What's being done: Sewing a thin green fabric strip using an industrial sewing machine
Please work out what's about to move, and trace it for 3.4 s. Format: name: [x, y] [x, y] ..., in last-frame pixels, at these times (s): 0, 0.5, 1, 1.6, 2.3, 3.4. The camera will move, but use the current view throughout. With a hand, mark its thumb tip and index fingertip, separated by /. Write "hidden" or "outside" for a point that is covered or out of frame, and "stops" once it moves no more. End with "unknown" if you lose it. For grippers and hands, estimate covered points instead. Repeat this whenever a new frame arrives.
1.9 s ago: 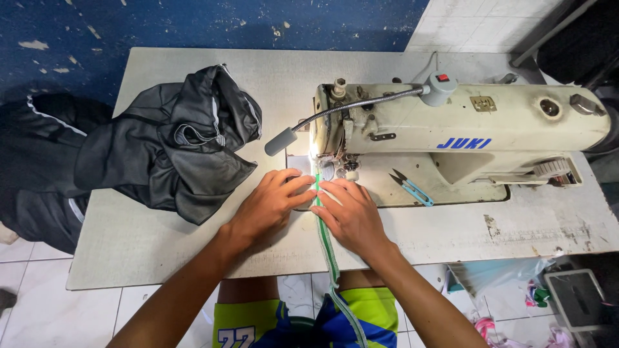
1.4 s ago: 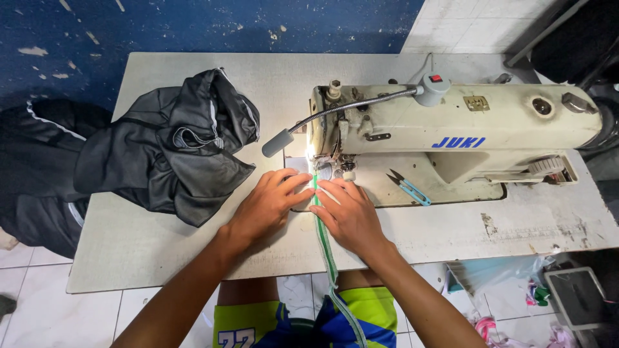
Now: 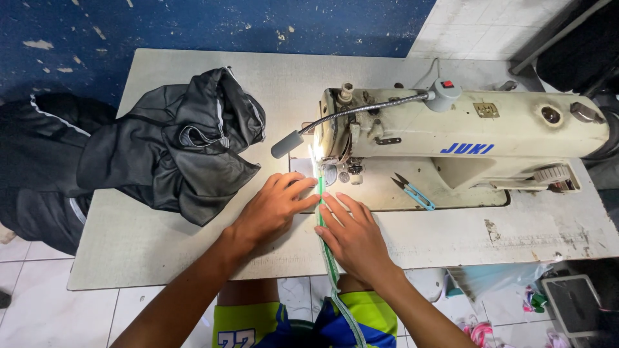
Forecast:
thin green fabric strip with white edging: [331, 259] [326, 257] [325, 256] [323, 253] [322, 251] [322, 247]

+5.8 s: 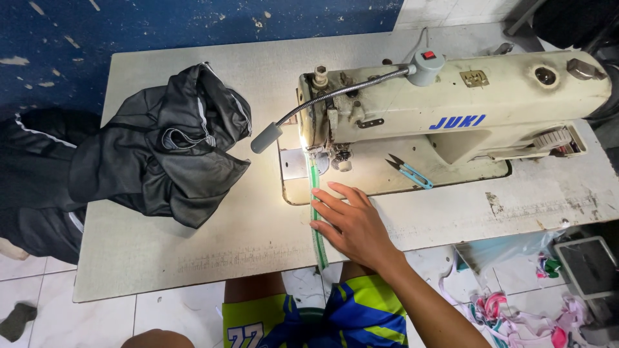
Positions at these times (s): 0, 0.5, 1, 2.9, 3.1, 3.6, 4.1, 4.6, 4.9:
thin green fabric strip with white edging: [317, 220] [317, 219] [315, 216] [311, 209] [310, 209] [310, 208] [309, 206] [309, 197] [308, 195]
left hand: outside [281, 340]/outside [304, 204]/[313, 193] [306, 210]/[312, 192] stops

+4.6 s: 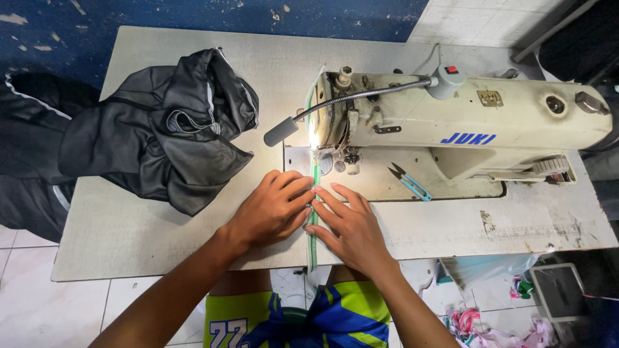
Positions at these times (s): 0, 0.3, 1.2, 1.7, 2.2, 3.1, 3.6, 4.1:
thin green fabric strip with white edging: [315, 197] [315, 195] [316, 185] [316, 182] [315, 180] stops
left hand: [310, 206]/[315, 194] [310, 207]/[315, 194] [308, 206]/[314, 196] [305, 205]/[313, 196] [295, 204]/[312, 195] stops

